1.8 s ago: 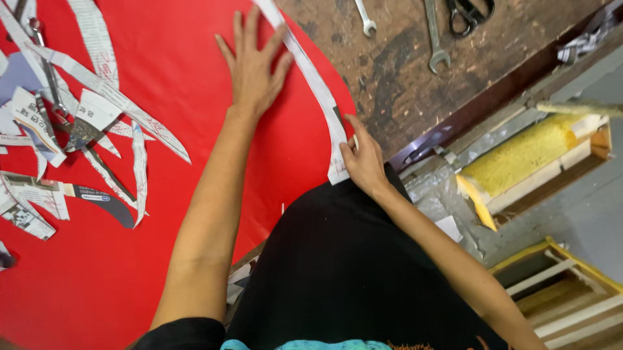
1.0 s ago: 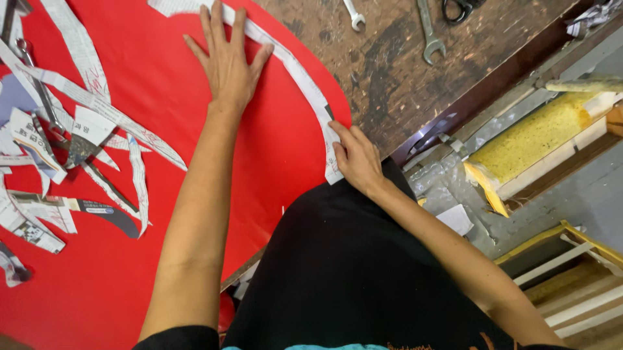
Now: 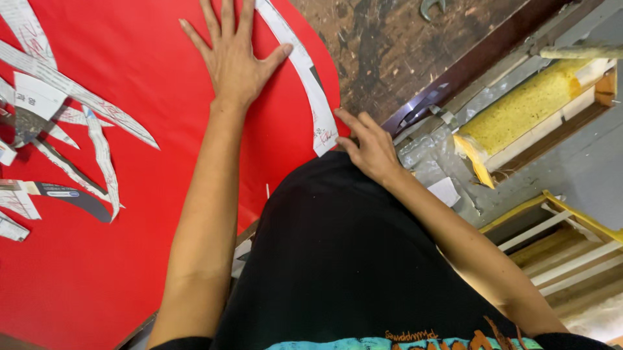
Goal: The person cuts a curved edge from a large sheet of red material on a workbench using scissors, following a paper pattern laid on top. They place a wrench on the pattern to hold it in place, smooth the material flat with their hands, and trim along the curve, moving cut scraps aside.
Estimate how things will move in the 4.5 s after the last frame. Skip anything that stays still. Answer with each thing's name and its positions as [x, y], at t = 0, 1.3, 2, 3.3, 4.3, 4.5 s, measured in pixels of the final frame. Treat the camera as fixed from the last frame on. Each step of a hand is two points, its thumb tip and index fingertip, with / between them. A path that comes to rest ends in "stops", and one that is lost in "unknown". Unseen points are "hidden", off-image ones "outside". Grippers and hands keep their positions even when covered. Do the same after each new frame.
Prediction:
long curved paper pattern strip: [285, 37] [257, 8] [273, 34] [276, 40] [261, 21] [260, 22]
left hand: [292, 49]/outside [286, 37]/outside [271, 28]/[234, 12] [272, 33]/[231, 6] [277, 31]/outside [256, 4]/outside
right hand: [339, 139]/[338, 109] [310, 86]/[299, 52] [333, 96]/[320, 65] [328, 124]/[317, 89] [337, 124]/[319, 89] [336, 124]/[320, 90]

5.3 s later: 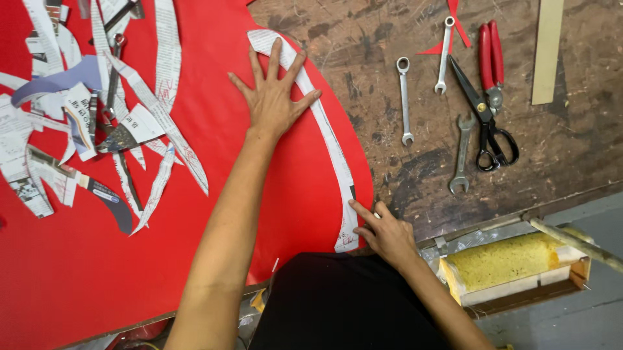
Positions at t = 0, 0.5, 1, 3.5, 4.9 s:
left hand: [322, 98]/[302, 53] [316, 85]/[287, 42] [304, 81]/[266, 40] unknown
right hand: [355, 231]/[353, 200] [355, 231]/[352, 200] [355, 231]/[352, 200] [347, 204]/[349, 176] [406, 115]/[421, 110]

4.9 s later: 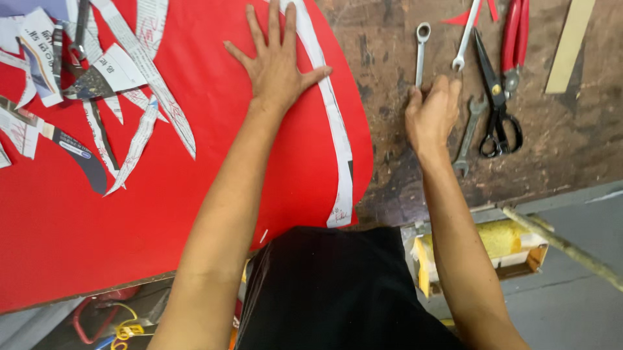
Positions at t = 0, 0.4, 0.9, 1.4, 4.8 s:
long curved paper pattern strip: [331, 105] [323, 94] [323, 94] [323, 94] [335, 145]
large silver ratchet wrench: [420, 66] [341, 37] [303, 23] [314, 28] hidden
left hand: [330, 76]/[288, 6] [335, 79]/[278, 9] [328, 82]/[281, 8] [329, 89]/[283, 11] [330, 143]/[329, 122]
right hand: [415, 91]/[431, 87] [348, 62]/[349, 47] [313, 47]/[314, 22] [323, 54]/[330, 51] [341, 219]/[346, 196]

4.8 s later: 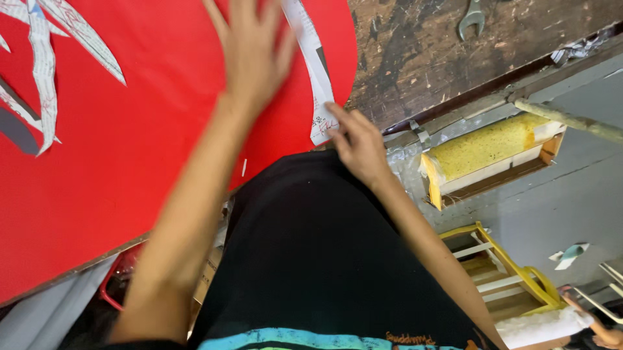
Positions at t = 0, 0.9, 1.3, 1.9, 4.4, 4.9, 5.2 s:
long curved paper pattern strip: [300, 24] outside outside outside hidden [292, 9] outside
left hand: [295, 25]/outside outside outside outside unknown
right hand: [330, 130]/[330, 100] [319, 83]/[333, 43] [301, 77]/[318, 35] [306, 74]/[319, 32] [369, 90]/[378, 56] [326, 132]/[328, 89] [327, 131]/[329, 90]

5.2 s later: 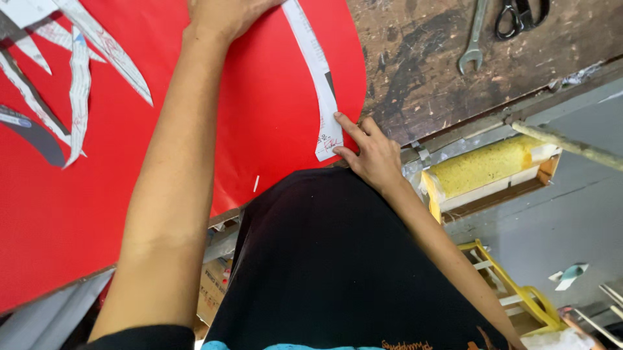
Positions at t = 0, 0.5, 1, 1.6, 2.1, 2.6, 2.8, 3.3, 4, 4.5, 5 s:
long curved paper pattern strip: [301, 29] [287, 8] [288, 7] [299, 4] stops
small silver combination wrench: outside outside outside outside outside outside outside outside outside outside [298, 34]
right hand: [336, 152]/[339, 114] [335, 153]/[338, 116] [341, 138]/[348, 100] outside outside outside outside outside outside outside [308, 35]/[313, 29]

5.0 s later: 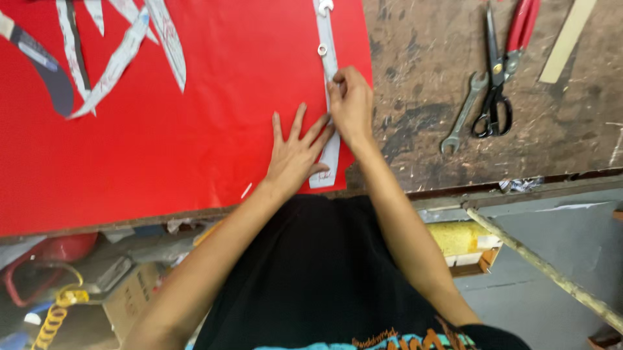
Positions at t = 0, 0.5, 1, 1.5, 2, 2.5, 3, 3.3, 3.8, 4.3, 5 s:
long curved paper pattern strip: [328, 51] [328, 51] [328, 51] [328, 51] [328, 51] [328, 51] [334, 89] [334, 90] [329, 47] stops
large silver ratchet wrench: [324, 5] [324, 5] [324, 5] [324, 5] [324, 5] [324, 5] outside outside outside stops
small silver combination wrench: [327, 80] [331, 92] [330, 96] [332, 89] stops
left hand: [325, 170]/[331, 125] [316, 182]/[327, 150] [315, 178]/[324, 153] [314, 176]/[324, 151] [314, 170]/[319, 148] outside outside outside outside outside [315, 79]/[312, 43]
right hand: [333, 83]/[339, 80] [339, 100]/[342, 101] [337, 115]/[347, 110] [330, 105]/[339, 101] [338, 163]/[348, 140] [345, 108]/[349, 94] outside outside [351, 3]/outside [338, 44]/[350, 16] [354, 72]/[364, 46]

